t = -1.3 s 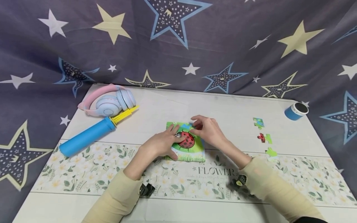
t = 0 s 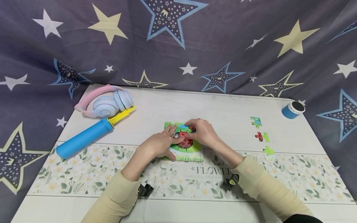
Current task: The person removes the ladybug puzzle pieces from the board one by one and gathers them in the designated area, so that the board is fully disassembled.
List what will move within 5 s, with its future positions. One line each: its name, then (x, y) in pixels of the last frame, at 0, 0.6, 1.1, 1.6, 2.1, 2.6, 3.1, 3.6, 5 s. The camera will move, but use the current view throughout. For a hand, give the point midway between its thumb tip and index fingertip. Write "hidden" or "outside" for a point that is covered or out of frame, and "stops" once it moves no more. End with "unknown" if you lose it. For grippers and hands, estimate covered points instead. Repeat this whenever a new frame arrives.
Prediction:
blue, green and red puzzle piece: (184, 128) (184, 128) (184, 129) (185, 129) (186, 128) (191, 126) (204, 123) (220, 121) (238, 119)
right hand: (181, 130) (181, 131) (181, 130) (181, 130) (183, 130) (189, 127) (202, 124) (216, 122) (235, 121)

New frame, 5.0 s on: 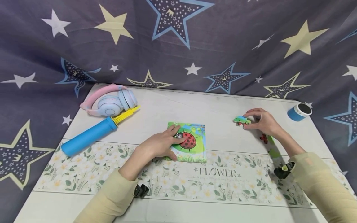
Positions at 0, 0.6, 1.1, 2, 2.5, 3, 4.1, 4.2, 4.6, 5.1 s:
right hand: (239, 122) (240, 123) (240, 122) (213, 122) (189, 131) (183, 135) (183, 138) stops

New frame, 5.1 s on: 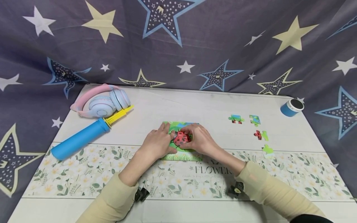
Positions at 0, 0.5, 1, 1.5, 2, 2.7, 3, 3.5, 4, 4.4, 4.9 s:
red black-spotted puzzle piece: (181, 138) (181, 138) (182, 138) (181, 138) (182, 137) (186, 136) (192, 136) (204, 134) (214, 134) (223, 134) (232, 132)
right hand: (176, 139) (178, 139) (178, 138) (178, 138) (179, 136) (184, 135) (190, 134) (203, 134) (213, 134) (222, 133) (233, 132)

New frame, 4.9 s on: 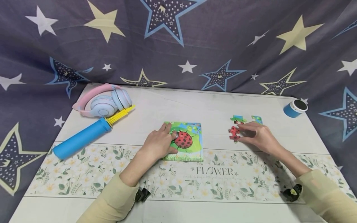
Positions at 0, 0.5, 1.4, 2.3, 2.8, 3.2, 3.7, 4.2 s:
right hand: (235, 133) (239, 133) (241, 130) (207, 127) (187, 135) (179, 143) (178, 145) (177, 149)

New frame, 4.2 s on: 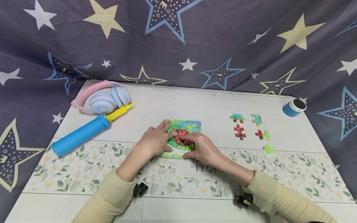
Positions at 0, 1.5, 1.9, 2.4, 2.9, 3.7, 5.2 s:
green and white grass puzzle piece: (181, 151) (181, 150) (184, 149) (192, 149) (205, 148) (221, 147) (243, 147)
right hand: (177, 147) (177, 149) (180, 147) (190, 147) (202, 146) (218, 147) (241, 147)

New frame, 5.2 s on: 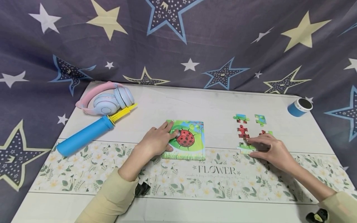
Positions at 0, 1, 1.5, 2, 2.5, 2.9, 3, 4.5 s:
right hand: (244, 148) (231, 131) (207, 121) (182, 123) (175, 126) stops

